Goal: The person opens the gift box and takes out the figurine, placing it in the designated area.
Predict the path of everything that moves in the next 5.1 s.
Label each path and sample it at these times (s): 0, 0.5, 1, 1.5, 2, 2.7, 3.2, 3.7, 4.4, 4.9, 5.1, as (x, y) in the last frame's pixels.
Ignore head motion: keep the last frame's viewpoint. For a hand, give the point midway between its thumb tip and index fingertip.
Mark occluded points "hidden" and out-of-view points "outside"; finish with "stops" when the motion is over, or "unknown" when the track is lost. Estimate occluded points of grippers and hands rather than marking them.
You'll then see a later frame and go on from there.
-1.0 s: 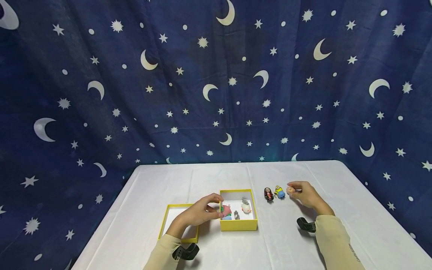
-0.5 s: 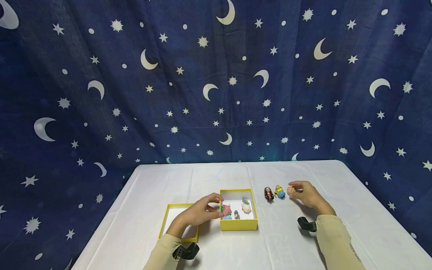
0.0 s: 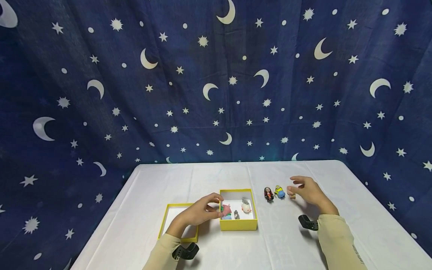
pink and green figurine: (226, 210) (226, 210) (226, 210) (226, 210) (226, 210) (226, 210) (226, 210) (226, 210) (227, 212) (233, 200) (237, 198)
right hand: (291, 184) (284, 180) (275, 180) (265, 183) (249, 187) (231, 202) (223, 207) (223, 209) (226, 209) (231, 201) (234, 199)

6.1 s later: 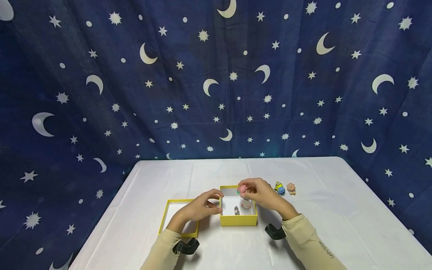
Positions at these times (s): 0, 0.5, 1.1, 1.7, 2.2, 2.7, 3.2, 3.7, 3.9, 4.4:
pink and green figurine: (242, 189) (243, 184) (248, 178) (253, 174) (263, 172) (275, 170) (287, 167) (300, 170) (302, 170) (305, 176)
right hand: (241, 192) (241, 187) (244, 176) (252, 174) (261, 172) (273, 169) (286, 166) (300, 168) (303, 170) (305, 175)

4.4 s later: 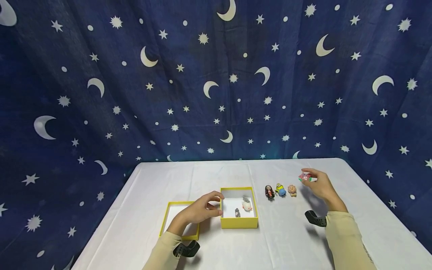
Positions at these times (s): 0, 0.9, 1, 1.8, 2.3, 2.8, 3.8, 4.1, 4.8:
pink and green figurine: (305, 178) (305, 185) (305, 186) (305, 189) stops
right hand: (305, 176) (305, 186) (305, 186) (307, 183) (300, 172) (284, 172) (260, 181) (251, 187) (234, 211)

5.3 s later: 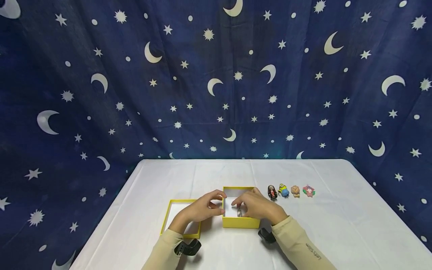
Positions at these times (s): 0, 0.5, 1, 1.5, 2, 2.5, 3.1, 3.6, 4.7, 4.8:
small gray figurine: (240, 212) (240, 211) (238, 208) (239, 197) (242, 190) (248, 185) (254, 182) (257, 183) (269, 180) (271, 181)
right hand: (240, 213) (242, 217) (239, 211) (238, 197) (243, 192) (247, 184) (251, 180) (256, 183) (268, 181) (270, 182)

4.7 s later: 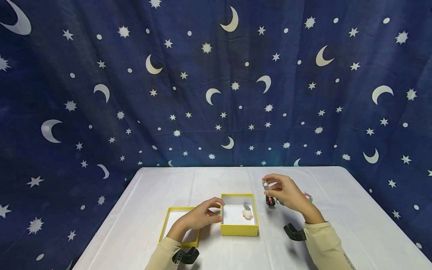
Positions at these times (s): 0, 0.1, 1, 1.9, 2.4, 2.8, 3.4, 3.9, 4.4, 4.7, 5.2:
small gray figurine: (266, 186) (268, 186) (278, 191) (284, 191) (278, 203) (275, 210) (275, 214) stops
right hand: (265, 187) (267, 188) (277, 194) (284, 193) (278, 206) (277, 214) (277, 217) (278, 219) (277, 220) (277, 221) (281, 219)

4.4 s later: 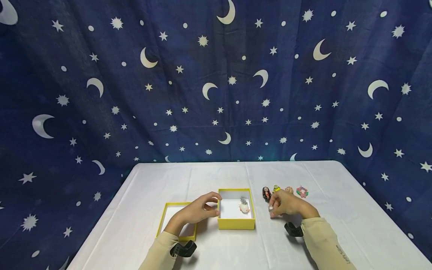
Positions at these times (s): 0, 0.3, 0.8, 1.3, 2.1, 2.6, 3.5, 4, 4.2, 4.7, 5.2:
right hand: (274, 214) (274, 215) (278, 213) (269, 197) (227, 223) (229, 230) (225, 230) (222, 228) (223, 228) (224, 228) (230, 215)

